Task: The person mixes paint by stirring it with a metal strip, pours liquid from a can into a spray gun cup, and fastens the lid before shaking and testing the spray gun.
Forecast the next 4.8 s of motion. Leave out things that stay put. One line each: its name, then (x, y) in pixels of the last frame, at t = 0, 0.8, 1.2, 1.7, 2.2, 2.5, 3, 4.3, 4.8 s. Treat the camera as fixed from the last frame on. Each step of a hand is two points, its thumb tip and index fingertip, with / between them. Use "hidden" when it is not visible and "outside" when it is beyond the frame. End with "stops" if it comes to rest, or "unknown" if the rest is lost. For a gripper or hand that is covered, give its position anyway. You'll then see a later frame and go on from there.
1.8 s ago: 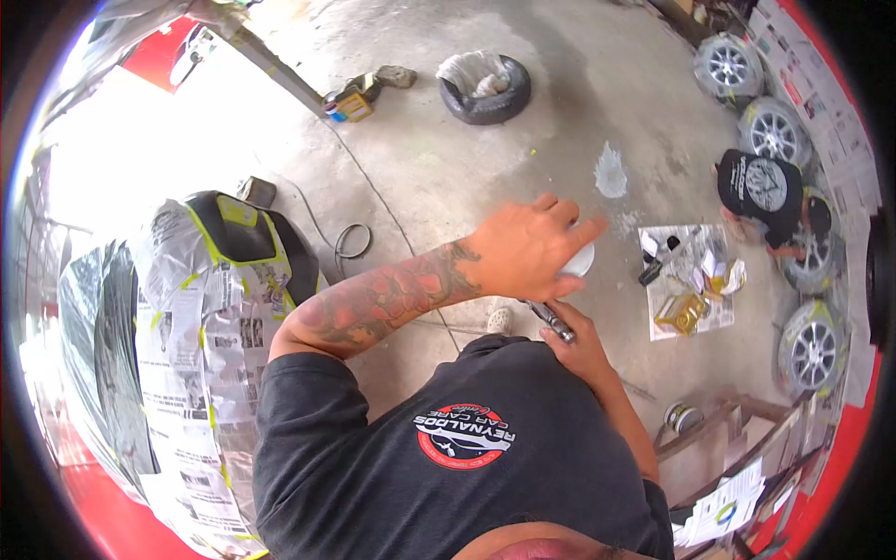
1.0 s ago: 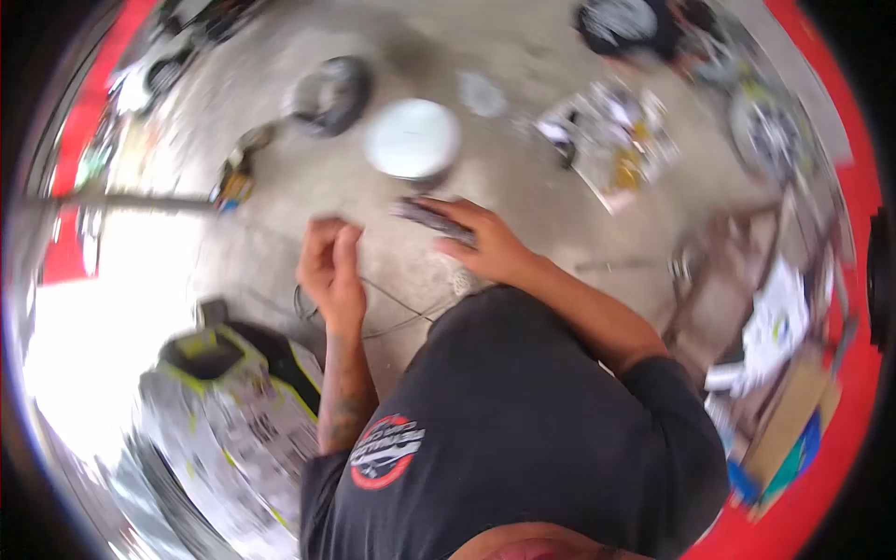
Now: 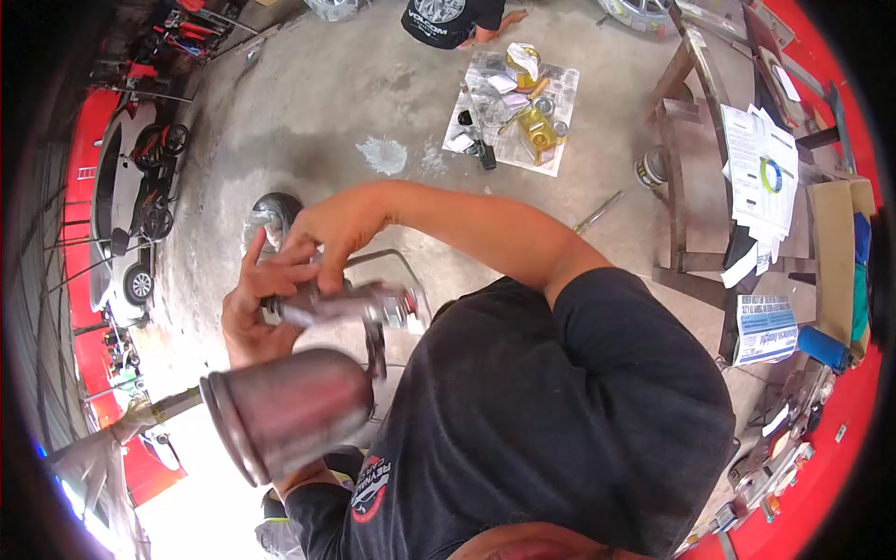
metal spray gun with cup: (322, 371) (373, 125) (434, 130) (446, 126) (432, 127) (432, 129) (446, 134) (453, 147) (447, 148)
round spray gun cup lid: (234, 427) (390, 133) (442, 129) (519, 159) stops
long metal stirring strip: (473, 115) (473, 115) (473, 115) (473, 115) (473, 115) (476, 113) (485, 114) (536, 183) (534, 143)
left hand: (324, 310)/(291, 289) (355, 132)/(354, 126) (423, 130)/(424, 125) (433, 127)/(433, 122) (420, 127)/(418, 122) (417, 128)/(417, 123) (430, 133)/(431, 127) (435, 146)/(447, 138) (431, 148)/(442, 139)
right hand: (329, 293)/(289, 287) (379, 120)/(391, 95) (435, 132)/(440, 116) (521, 148)/(522, 150) (479, 112)/(486, 107) (468, 101)/(475, 103) (485, 109)/(486, 110) (555, 182)/(556, 180) (530, 150)/(530, 147)

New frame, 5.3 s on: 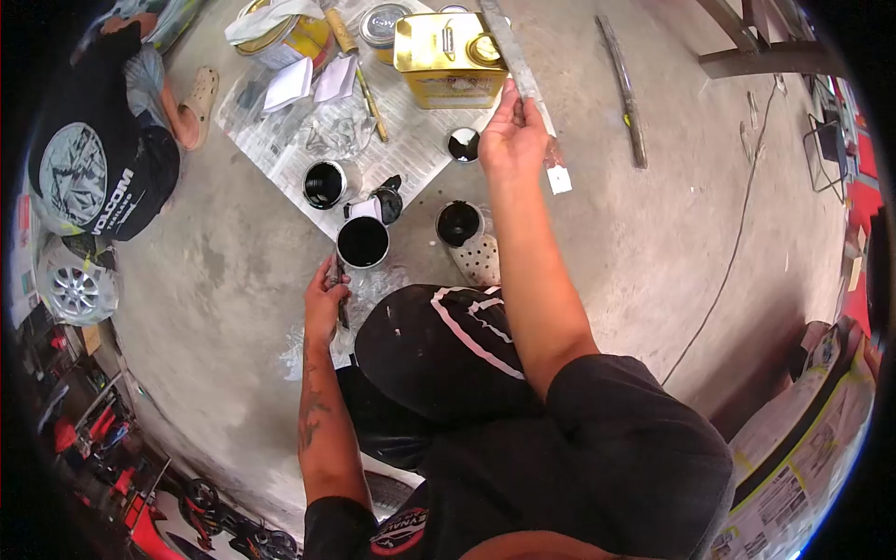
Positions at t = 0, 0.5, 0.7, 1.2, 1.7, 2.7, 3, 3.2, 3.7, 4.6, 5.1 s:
metal spray gun with cup: (354, 255) (391, 240) (395, 237) (397, 238) (392, 235) (376, 222) (376, 223) (375, 224) stops
long metal stirring strip: (521, 77) (521, 96) (523, 104) (529, 119) stops
clear plastic cup of black paint: (459, 224) (459, 224) (459, 224) (459, 224) (449, 217) (418, 199) stops
left hand: (344, 286)/(332, 256) (375, 276)/(362, 243) (376, 272)/(364, 243) (375, 271)/(357, 248) (386, 271)/(350, 248) (384, 259)/(337, 236) stops
right hand: (530, 98)/(519, 89) (511, 102)/(504, 96) (500, 106)/(496, 98) (479, 248)/(499, 189) (449, 248)/(452, 186) (416, 230)/(418, 160) stops

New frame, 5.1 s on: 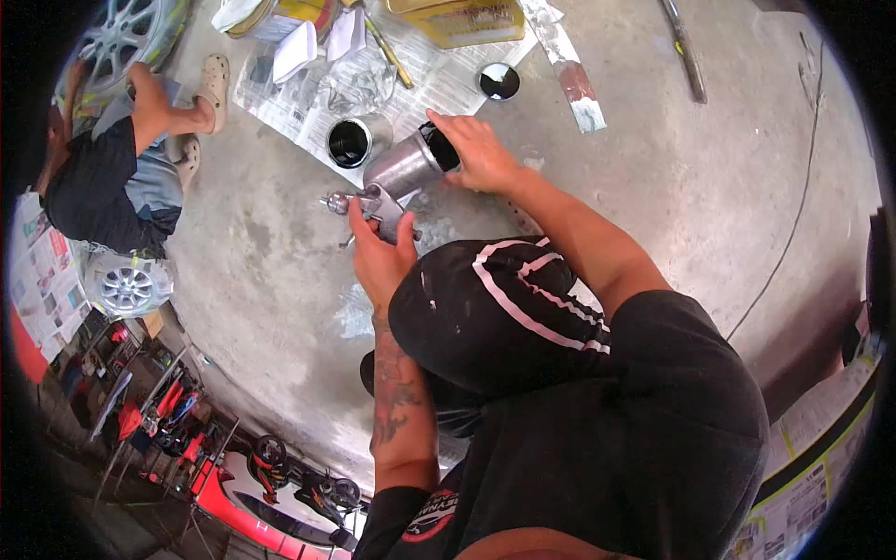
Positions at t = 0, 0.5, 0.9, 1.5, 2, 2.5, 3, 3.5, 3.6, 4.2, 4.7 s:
metal spray gun with cup: (391, 182) (392, 182) (392, 182) (338, 214) (312, 250) (316, 272) (325, 278) (335, 261) (335, 260) (332, 262) (328, 270)
long metal stirring strip: (557, 49) (557, 49) (557, 49) (557, 49) (557, 49) (490, 1) (452, 119) (443, 121) (445, 120) (445, 113) (366, 152)
clear plastic cup of black paint: (442, 147) (445, 147) (441, 132) (437, 115) stops
left hand: (411, 216)/(357, 200) (402, 216)/(355, 201) (372, 205)/(357, 194) (327, 229)/(323, 215) (303, 261)/(310, 246) (306, 284)/(309, 267) (318, 289)/(322, 274) (324, 279)/(327, 262) (324, 276)/(327, 261) (318, 279)/(327, 264) (313, 288)/(323, 273)
right hand: (450, 179)/(432, 110) (451, 175)/(436, 109) (446, 167)/(439, 92) (458, 139)/(432, 80) (492, 29)/outside (509, 55)/(516, 9) (479, 168)/(487, 140) (474, 164)/(484, 129) (479, 161)/(485, 140) (472, 144)/(472, 134) (404, 169)/(405, 159)

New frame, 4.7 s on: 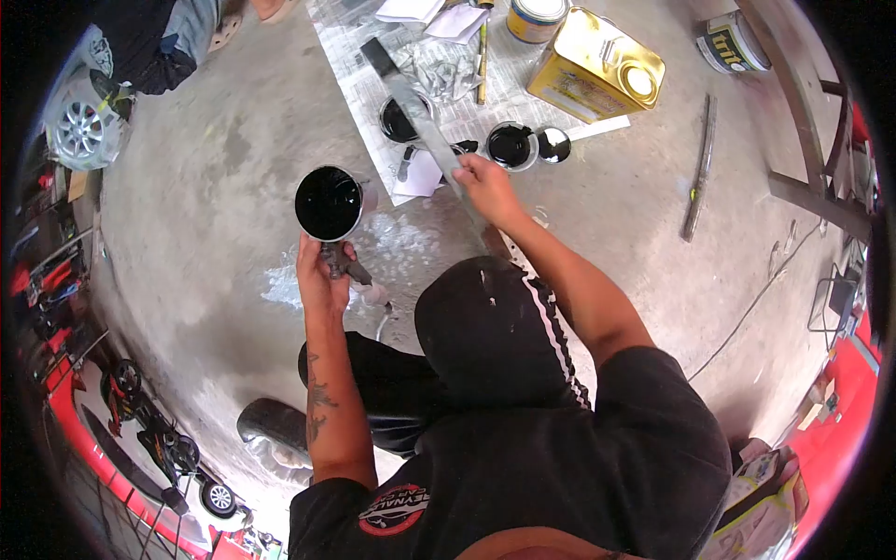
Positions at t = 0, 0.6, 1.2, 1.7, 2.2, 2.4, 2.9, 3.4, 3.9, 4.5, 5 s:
metal spray gun with cup: (333, 224) (347, 203) (437, 98) (469, 84) (468, 91) (465, 93) (471, 104) (479, 87) (450, 78) (321, 182) (304, 186)
long metal stirring strip: (431, 136) (402, 100) (402, 100) (402, 100) (402, 100) (402, 100) (402, 100) (402, 100) (402, 100) (402, 100) (420, 134)
yellow rectangular thinner can: (594, 67) (594, 67) (586, 68) (600, 88) (639, 110) (644, 114) (653, 122) (633, 96) (614, 76) (615, 86) (622, 83)
left hand: (308, 234)/(324, 225) (330, 218)/(337, 203) (404, 123)/(395, 115) (453, 110)/(417, 97) (459, 125)/(412, 103) (457, 126)/(407, 102) (468, 134)/(417, 107) (472, 117)/(420, 93) (414, 111)/(396, 91) (303, 206)/(301, 192) (290, 209)/(289, 196)
right hand: (455, 171)/(456, 162) (494, 132)/(510, 79) (614, 98)/(597, 41) (656, 120)/(587, 76) (667, 121)/(578, 86) (669, 123)/(579, 86) (667, 128)/(589, 92) (678, 116)/(594, 85) (664, 105)/(620, 36) (643, 92)/(639, 39) (445, 168)/(432, 167)

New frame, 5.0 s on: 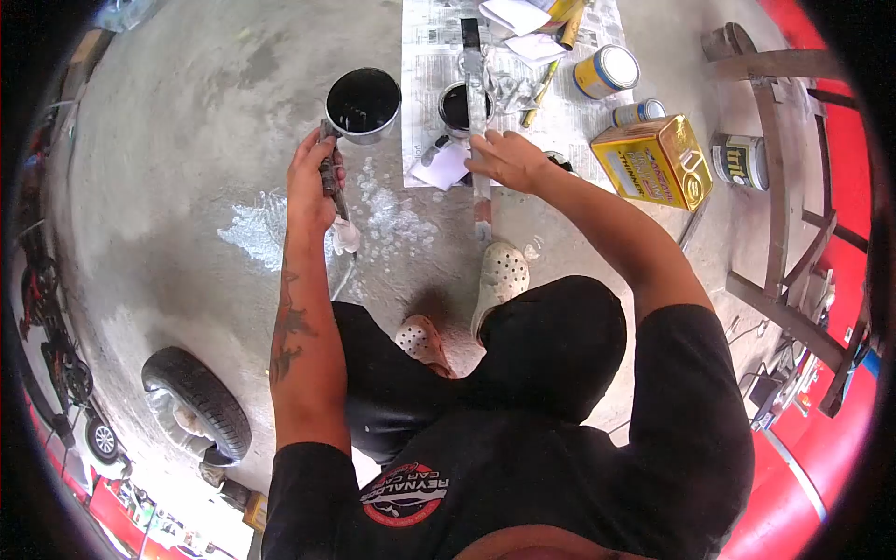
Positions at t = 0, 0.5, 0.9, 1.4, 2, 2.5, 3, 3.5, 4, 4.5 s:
metal spray gun with cup: (353, 123) (334, 127) (338, 126) (345, 135) (339, 162) (341, 170) (346, 179) (361, 163) (361, 125) (346, 121)
round spray gun cup lid: (573, 189) (573, 189) (573, 189) (573, 189) (573, 189) (573, 189) (572, 179) (608, 175) (354, 98) (334, 102)
long metal stirring strip: (477, 129) (536, 137) (587, 148) (602, 176) (587, 193) (592, 181) (573, 127) stops
left hand: (330, 139)/(327, 127) (308, 146)/(304, 135) (313, 144)/(311, 132) (326, 150)/(321, 137) (323, 169)/(314, 158) (326, 176)/(318, 161) (333, 186)/(325, 165) (338, 179)/(332, 158) (338, 147)/(332, 131) (321, 146)/(312, 130)
right hand: (488, 169)/(475, 163) (527, 141)/(516, 123) (649, 178)/(641, 161) (630, 233)/(623, 223) (605, 244)/(597, 234) (597, 212)/(594, 211) (555, 203)/(572, 160) (593, 186)/(615, 153) (364, 139)/(375, 95) (336, 143)/(333, 85)

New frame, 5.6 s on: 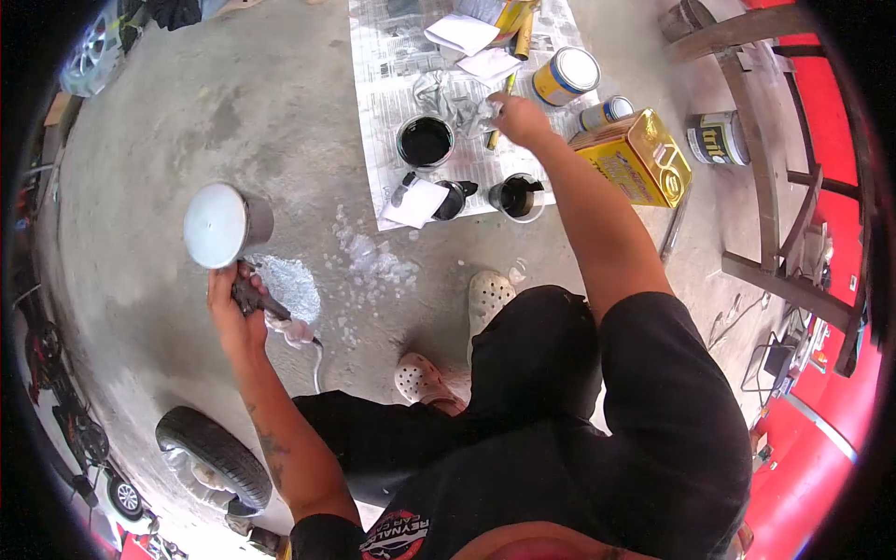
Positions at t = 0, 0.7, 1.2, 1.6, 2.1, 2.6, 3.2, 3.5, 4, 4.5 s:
metal spray gun with cup: (241, 252) (254, 251) (256, 257) (252, 260) (253, 258) (266, 220) (176, 224) (189, 200) (239, 206) (199, 372)
round spray gun cup lid: (216, 224) (235, 229) (236, 233) (233, 238) (235, 235) (269, 179) (164, 145) (186, 85) (216, 142) (173, 331)
left hand: (228, 262)/(231, 257) (239, 257)/(242, 252) (241, 263)/(243, 255) (238, 267)/(240, 257) (241, 264)/(239, 251) (249, 244)/(253, 228) (172, 269)/(186, 249) (169, 274)/(190, 231) (229, 252)/(236, 258) (195, 420)/(202, 412)
right hand: (495, 125)/(490, 99) (478, 90)/(471, 85) (454, 120)/(448, 111) (469, 93)/(463, 88) (466, 81)/(468, 70) (366, 129)/(362, 66) (261, 268)/(224, 188) (256, 273)/(214, 199) (295, 264)/(273, 246) (263, 395)/(226, 381)

